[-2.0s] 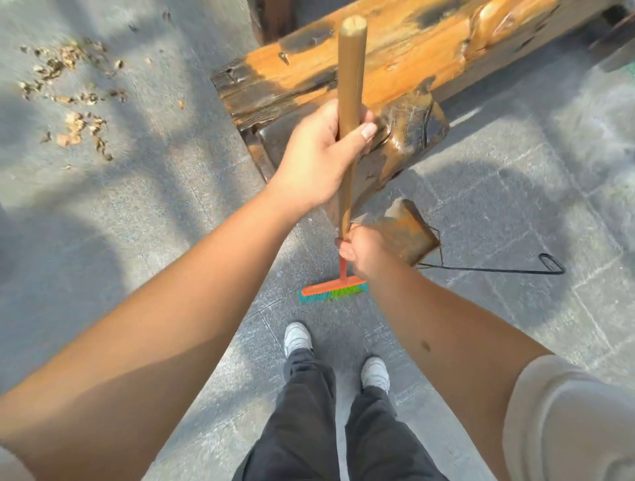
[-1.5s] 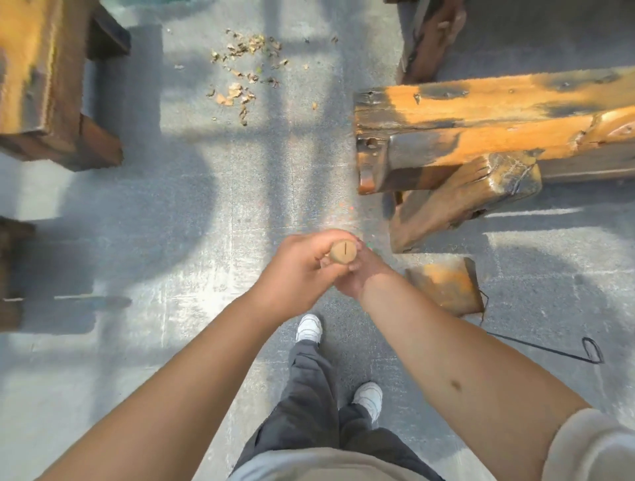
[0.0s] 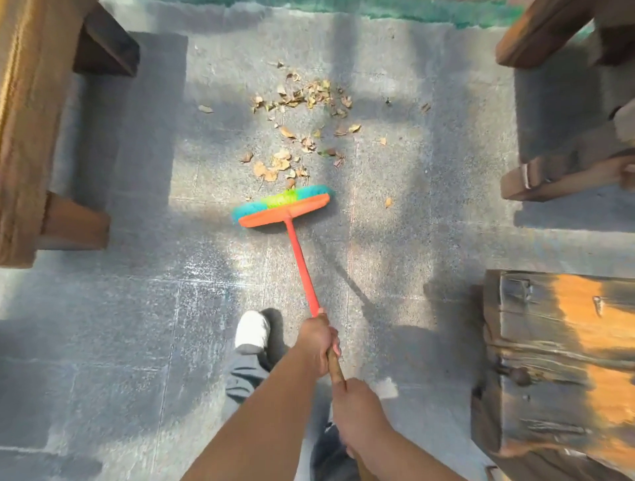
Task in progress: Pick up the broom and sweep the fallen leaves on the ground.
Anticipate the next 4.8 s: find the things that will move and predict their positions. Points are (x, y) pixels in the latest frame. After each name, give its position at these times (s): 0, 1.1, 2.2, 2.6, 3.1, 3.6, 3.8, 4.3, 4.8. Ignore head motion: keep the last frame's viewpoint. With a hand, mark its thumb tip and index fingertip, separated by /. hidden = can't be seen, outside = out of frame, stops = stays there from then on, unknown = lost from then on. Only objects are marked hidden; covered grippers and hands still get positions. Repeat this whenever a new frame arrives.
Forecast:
broom with orange head and blue-green bristles: (313, 303) (350, 275) (347, 215) (361, 267) (324, 239) (292, 228) (285, 230) (281, 201) (290, 208)
left hand: (323, 315)/(337, 326) (358, 284)/(363, 296) (356, 232)/(359, 226) (373, 280)/(374, 279) (329, 249)/(333, 251) (299, 241)/(303, 238) (292, 248)/(294, 242) (288, 216)/(290, 211) (296, 222)/(298, 218)
right hand: (334, 375)/(332, 398) (371, 336)/(361, 344) (363, 264)/(361, 280) (376, 315)/(378, 282) (330, 290)/(332, 262) (290, 273)/(292, 244) (283, 276)/(286, 246) (275, 244)/(276, 226) (275, 252)/(280, 233)

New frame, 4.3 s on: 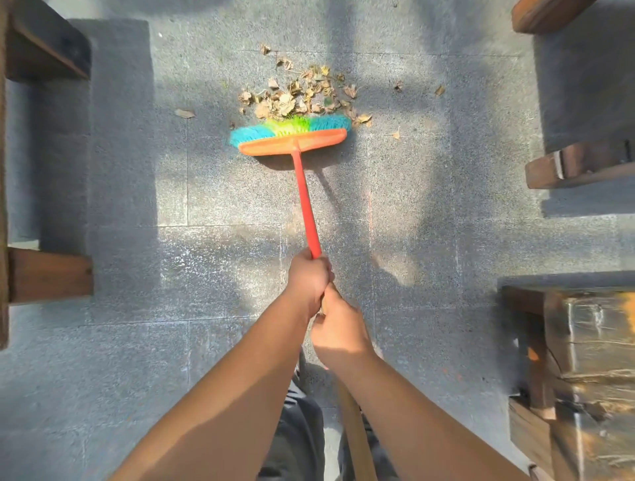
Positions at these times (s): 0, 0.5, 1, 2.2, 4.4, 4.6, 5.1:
broom with orange head and blue-green bristles: (316, 252) (328, 260) (276, 209) (275, 34) (343, 2) outside outside
left hand: (323, 265)/(325, 261) (333, 271)/(337, 268) (286, 222)/(289, 218) (288, 56)/(290, 48) (345, 33)/(343, 46) outside (374, 2)/(375, 13)
right hand: (322, 317)/(316, 288) (325, 330)/(321, 296) (284, 275)/(274, 252) (325, 59)/(314, 57) (338, 26)/(338, 25) outside outside

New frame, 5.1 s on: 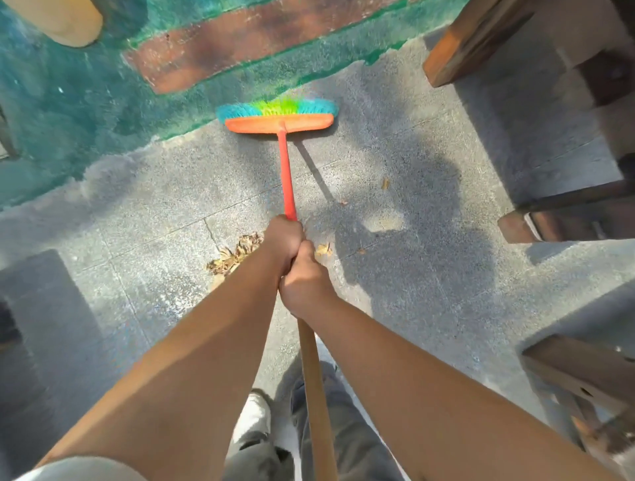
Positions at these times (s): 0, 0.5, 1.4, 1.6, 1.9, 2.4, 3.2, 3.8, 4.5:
broom with orange head and blue-green bristles: (291, 214) (255, 306) (344, 295) (315, 324) (246, 400) (308, 410) (284, 394) outside outside
left hand: (296, 229)/(300, 228) (262, 320)/(267, 315) (341, 306)/(346, 310) (312, 334)/(308, 332) (246, 405)/(245, 414) (302, 409)/(297, 401) (284, 403)/(284, 398) (312, 478)/(313, 458) outside
right hand: (285, 271)/(297, 242) (240, 378)/(252, 348) (319, 348)/(325, 329) (285, 388)/(299, 357) outside/(229, 427) outside outside/(267, 473) outside outside

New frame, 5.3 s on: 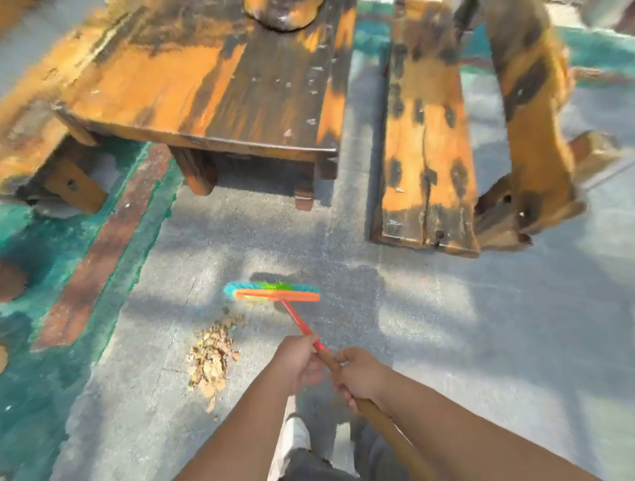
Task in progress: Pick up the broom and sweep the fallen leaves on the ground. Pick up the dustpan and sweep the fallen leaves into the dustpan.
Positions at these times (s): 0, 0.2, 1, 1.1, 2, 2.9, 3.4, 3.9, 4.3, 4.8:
broom with orange head and blue-green bristles: (319, 347) (414, 352) outside outside outside outside outside outside outside outside
rusty metal dustpan with long wire handle: hidden hidden (499, 228) (499, 228) (499, 228) (505, 225) (550, 252) (543, 302) (511, 356) (430, 382)
left hand: (319, 336)/(326, 348) (399, 330)/(401, 334) outside outside outside outside outside outside outside outside
right hand: (339, 379)/(329, 377) (425, 382)/(421, 375) outside outside outside outside outside outside outside outside

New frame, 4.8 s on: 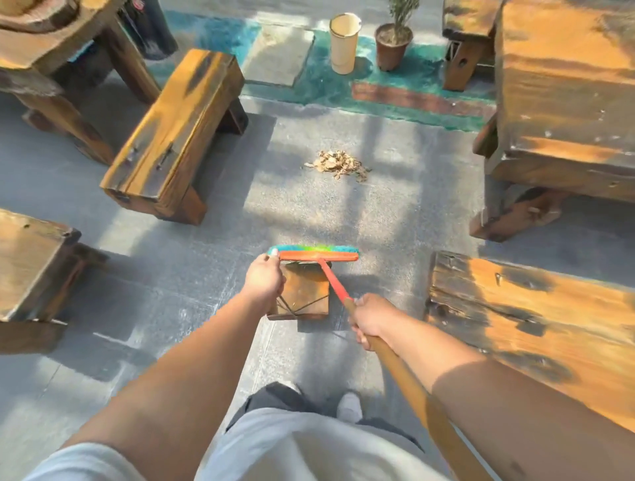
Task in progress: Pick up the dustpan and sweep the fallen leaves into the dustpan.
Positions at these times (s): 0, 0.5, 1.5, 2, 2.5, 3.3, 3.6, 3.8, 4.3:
broom with orange head and blue-green bristles: (347, 301) (334, 148) (332, 100) (318, 111) (328, 114) (308, 116) (327, 105) (329, 106) (306, 126)
rusty metal dustpan with long wire handle: (302, 292) (312, 206) (293, 181) (294, 179) (299, 179) stops
pile of dry fallen leaves: (337, 164) (337, 164) (337, 164) (319, 172) (325, 175) (302, 181) stops
left hand: (272, 253)/(278, 267) (285, 109)/(286, 122) (280, 74)/(271, 81) (285, 67)/(275, 68) (293, 71)/(282, 70) (283, 71)/(278, 77) (282, 74)/(274, 80) (280, 78)/(272, 86) (280, 71)/(271, 73)
right hand: (356, 316)/(351, 318) (337, 161)/(335, 156) (330, 109)/(328, 103) (315, 116)/(315, 115) (325, 120)/(324, 115) (306, 121)/(304, 121) (326, 112)/(322, 109) (330, 112)/(324, 109) (304, 130)/(303, 135)

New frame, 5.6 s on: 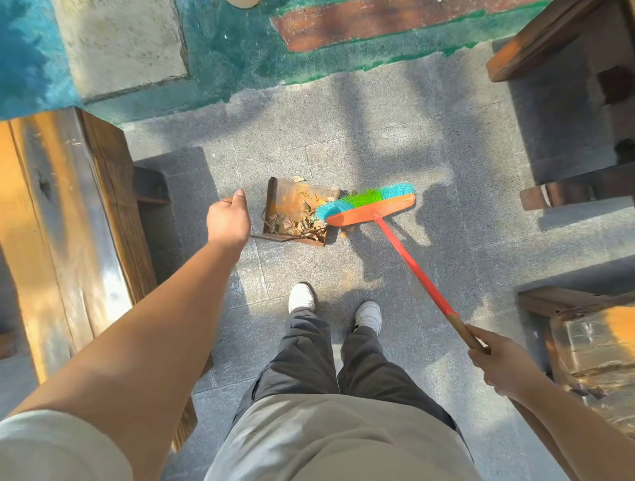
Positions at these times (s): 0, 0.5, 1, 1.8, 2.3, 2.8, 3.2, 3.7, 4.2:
broom with orange head and blue-green bristles: (452, 316) (475, 310) (406, 243) (431, 241) (423, 239) (402, 309) (421, 289) (420, 299) (427, 276)
rusty metal dustpan with long wire handle: (299, 211) (281, 211) (238, 218) (265, 237) (295, 233) (304, 238) (308, 237) (321, 228) (302, 233)
pile of dry fallen leaves: (298, 224) (285, 220) (241, 230) (268, 252) (295, 247) (305, 249) (308, 251) (322, 237) (303, 246)
left hand: (239, 191)/(238, 214) (221, 196)/(226, 222) (188, 210)/(195, 238) (227, 232)/(222, 256) (274, 225)/(254, 243) (283, 223)/(271, 243) (287, 225)/(269, 245) (295, 212)/(286, 239) (268, 225)/(249, 248)
right hand: (475, 353)/(460, 326) (496, 346)/(481, 320) (419, 271)/(409, 266) (449, 266)/(434, 257) (427, 257)/(420, 256) (418, 345)/(405, 325) (431, 317)/(419, 299) (430, 331)/(422, 303) (430, 301)/(426, 287)

